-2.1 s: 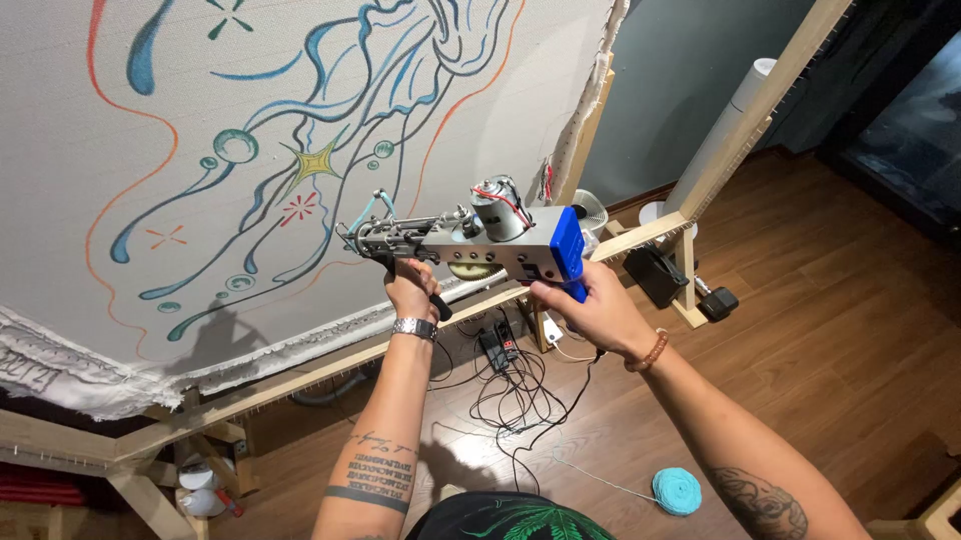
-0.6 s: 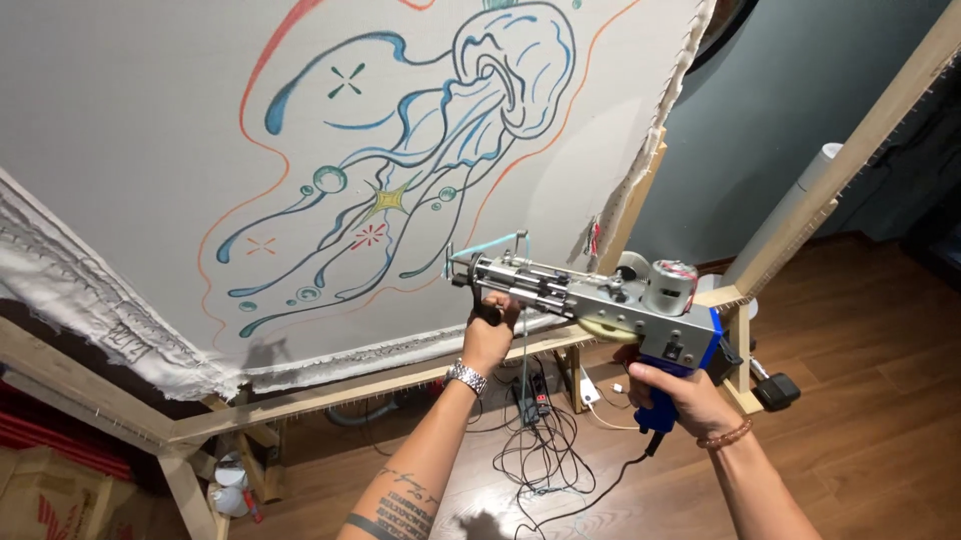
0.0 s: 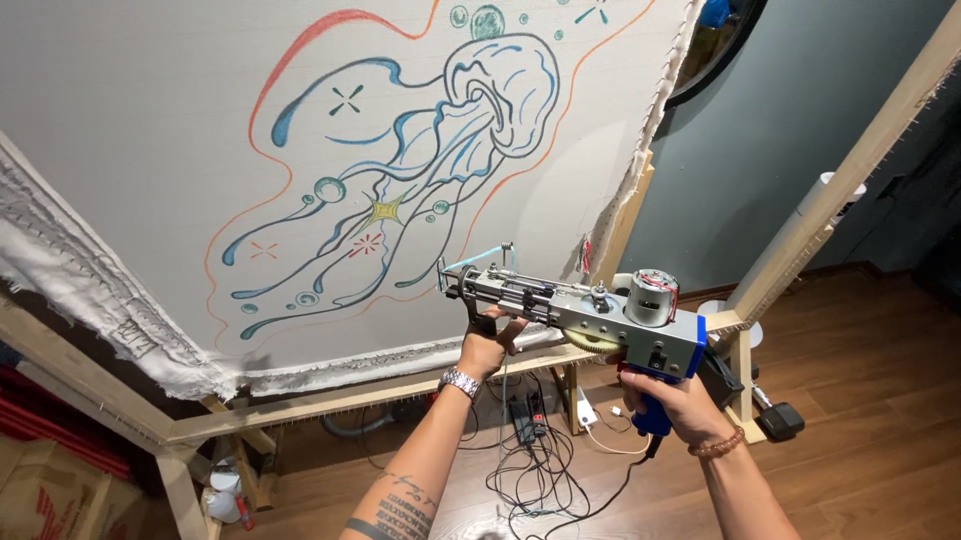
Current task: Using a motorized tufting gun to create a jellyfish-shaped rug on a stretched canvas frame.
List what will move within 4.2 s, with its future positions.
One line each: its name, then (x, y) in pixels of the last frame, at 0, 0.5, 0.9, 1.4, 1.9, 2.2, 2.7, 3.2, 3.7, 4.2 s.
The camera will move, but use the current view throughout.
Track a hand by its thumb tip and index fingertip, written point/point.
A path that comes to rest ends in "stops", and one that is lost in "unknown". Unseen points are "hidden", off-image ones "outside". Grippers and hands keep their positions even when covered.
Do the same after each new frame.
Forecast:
silver and blue tufting gun: (598, 315) (610, 313) (616, 313) (616, 318) (635, 296) (663, 288) (695, 279) (731, 211) (738, 202) (720, 197)
left hand: (522, 323)/(515, 320) (524, 318)/(524, 317) (532, 322)/(529, 325) (544, 316)/(529, 322) (556, 295)/(547, 309) (588, 271)/(565, 288) (622, 259)/(593, 275) (643, 212)/(617, 229) (646, 187)/(625, 206) (637, 175)/(619, 191)
right hand: (629, 380)/(627, 375) (647, 373)/(654, 381) (649, 371)/(654, 381) (647, 387)/(639, 383) (646, 354)/(644, 346) (664, 347)/(666, 336) (716, 351)/(747, 313) (738, 253)/(744, 270) (733, 246)/(738, 255) (714, 237)/(720, 252)

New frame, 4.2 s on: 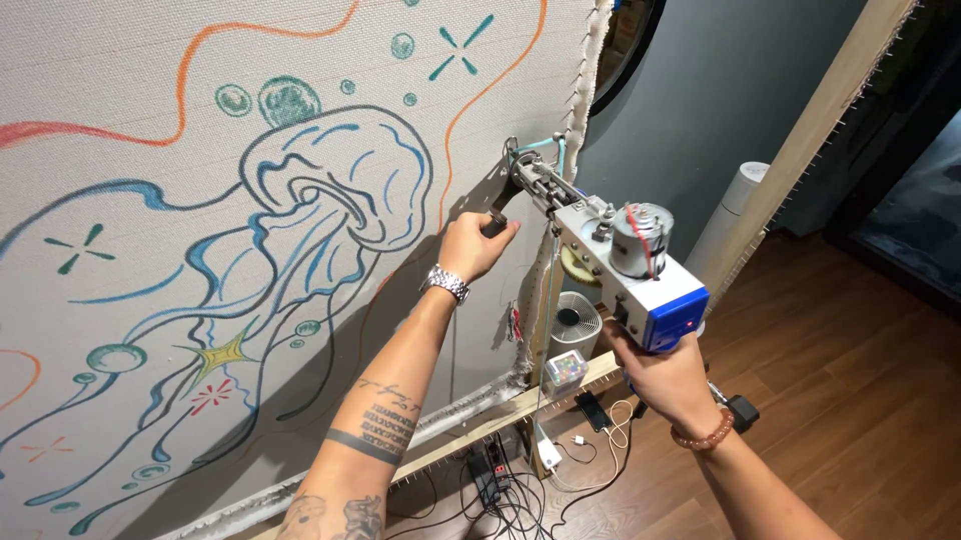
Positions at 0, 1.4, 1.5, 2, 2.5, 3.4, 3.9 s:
silver and blue tufting gun: (608, 255) (589, 245) (590, 242) (597, 241) (616, 246) (713, 269) (652, 298)
left hand: (514, 226)/(498, 248) (489, 220)/(482, 230) (484, 217)/(478, 229) (483, 212)/(475, 226) (510, 215)/(494, 234) (588, 275)/(592, 279) (549, 323)/(557, 327)
right hand: (606, 325)/(617, 348) (572, 314)/(577, 341) (584, 325)/(586, 321) (583, 324)/(588, 311) (616, 331)/(617, 320) (728, 371)/(733, 354) (688, 386)/(690, 371)

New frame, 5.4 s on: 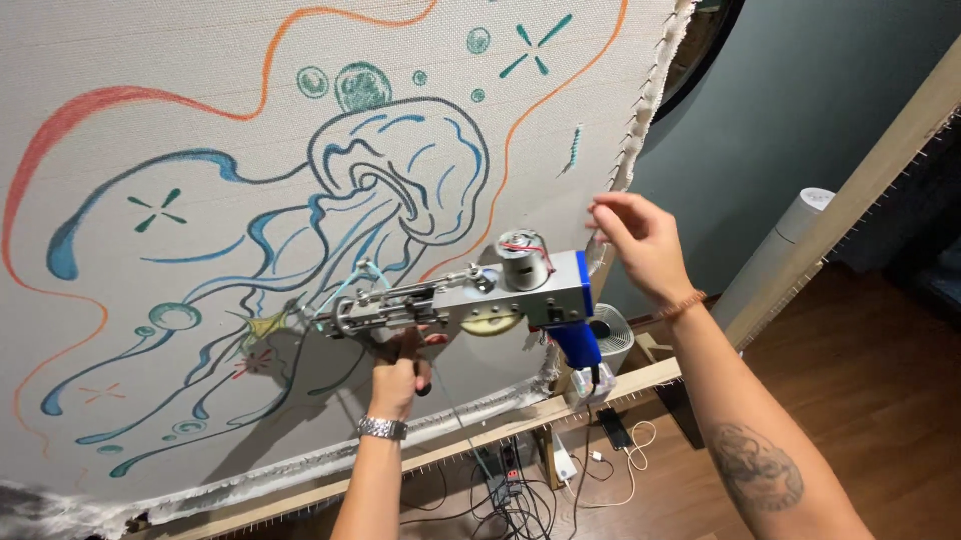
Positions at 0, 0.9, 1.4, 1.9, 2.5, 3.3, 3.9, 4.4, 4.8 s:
silver and blue tufting gun: (473, 303) (439, 313) (443, 323) (440, 315) (445, 347) (429, 369) (403, 400) (482, 361) (561, 329)
left hand: (408, 336)/(427, 331) (387, 335)/(402, 340) (386, 342)/(393, 354) (386, 333)/(381, 343) (381, 367)/(376, 380) (371, 398)/(376, 409) (345, 441)/(348, 456) (407, 410)/(424, 396) (481, 378)/(491, 367)
right hand: (595, 209)/(593, 197) (576, 180)/(578, 181) (567, 203)/(570, 191) (543, 288)/(543, 282) (546, 379)/(551, 379) (610, 437)/(620, 441) (508, 399)/(506, 397) (623, 424)/(552, 373) (617, 371)/(634, 391)

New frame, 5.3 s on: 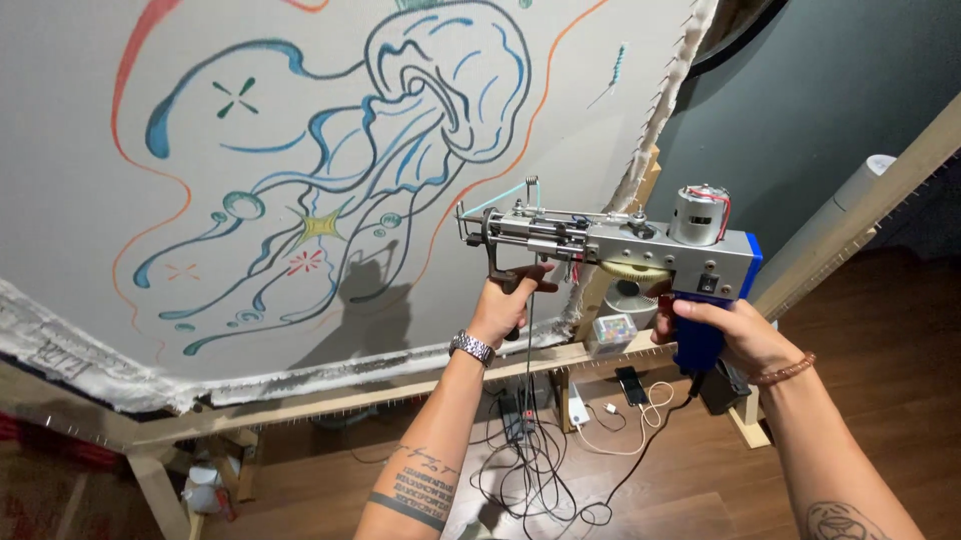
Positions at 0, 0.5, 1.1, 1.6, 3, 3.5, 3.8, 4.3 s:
silver and blue tufting gun: (628, 247) (635, 239) (605, 239) (595, 245) (599, 247) (594, 246) (585, 241) (535, 221)
left hand: (536, 278)/(551, 270) (546, 242)/(552, 233) (521, 215)/(522, 230) (517, 217)/(519, 230) (517, 219)/(521, 230) (517, 217)/(521, 227) (516, 212)/(520, 222) (491, 194)/(485, 216)
right hand: (682, 312)/(664, 301) (658, 320)/(653, 304) (620, 320)/(622, 301) (609, 333)/(620, 314) (615, 343)/(622, 328) (611, 343)/(621, 322) (598, 327)/(618, 298) (543, 288)/(555, 272)

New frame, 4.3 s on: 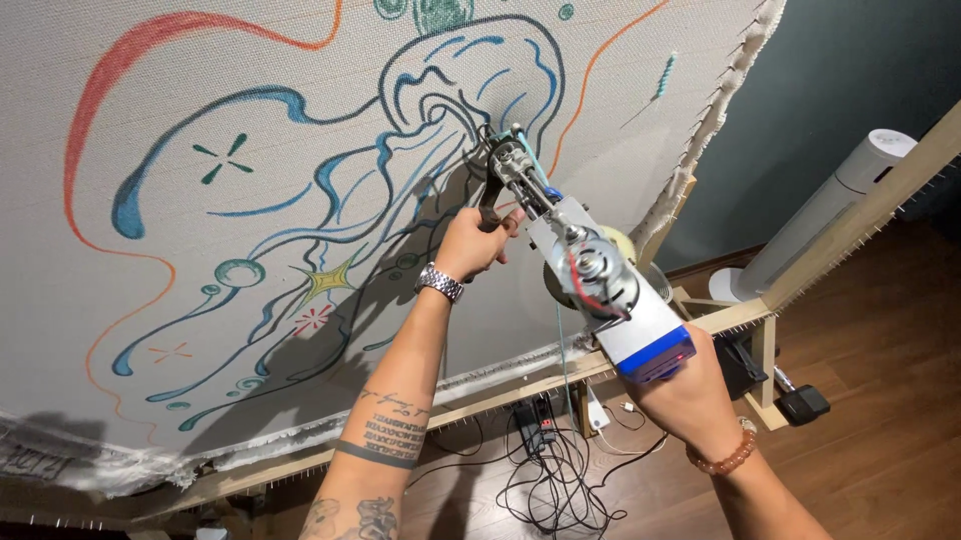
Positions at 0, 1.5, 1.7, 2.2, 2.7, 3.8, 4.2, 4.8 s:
silver and blue tufting gun: (583, 255) (591, 245) (594, 249) (601, 256) (609, 253) (587, 226) stops
left hand: (517, 217)/(511, 242) (510, 198)/(494, 231) (509, 196)/(494, 231) (506, 199)/(497, 205) (509, 193)/(484, 221) (516, 182)/(498, 221) (514, 181)/(496, 219) (512, 181)/(498, 204)
right hand: (615, 350)/(624, 325) (600, 358)/(605, 341) (598, 359)/(599, 345) (592, 354)/(590, 343) (602, 354)/(600, 339) (669, 336)/(666, 310) (652, 332)/(651, 302) (642, 322)/(640, 284)

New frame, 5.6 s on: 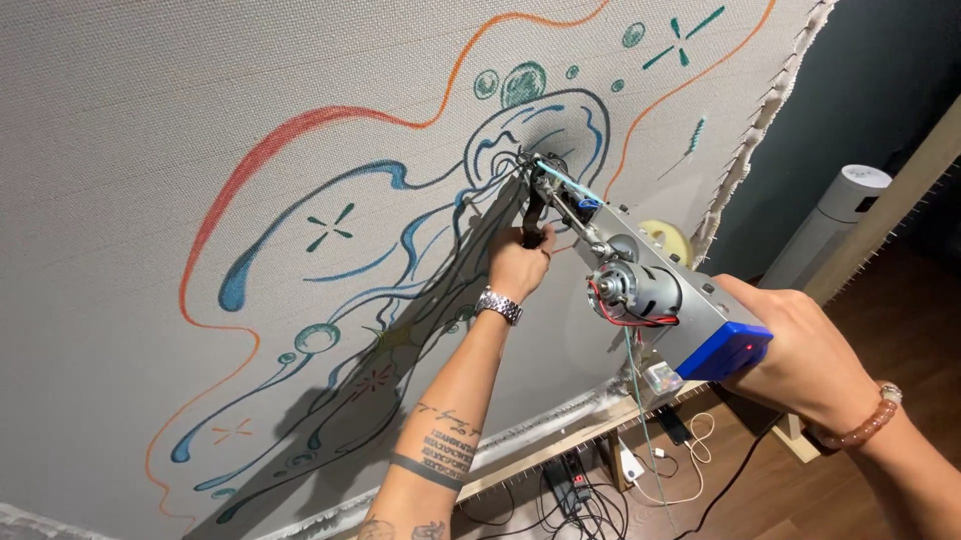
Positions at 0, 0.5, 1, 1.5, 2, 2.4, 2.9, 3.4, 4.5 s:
silver and blue tufting gun: (631, 270) (637, 262) (641, 262) (637, 261) (635, 259) (638, 257) (645, 265) (650, 260) (654, 259)
left hand: (549, 231)/(543, 253) (544, 236)/(541, 254) (546, 227)/(536, 243) (540, 224)/(527, 240) (532, 221)/(520, 230) (529, 227)/(501, 231) (514, 225)/(496, 233) (501, 214)/(487, 214) (497, 195)/(485, 192)
right hand: (710, 359)/(709, 314) (701, 353)/(689, 294) (706, 353)/(707, 324) (701, 355)/(702, 327) (696, 365)/(692, 324) (673, 367)/(686, 347) (675, 374)/(678, 350) (663, 363)/(666, 349) (662, 365)/(668, 347)

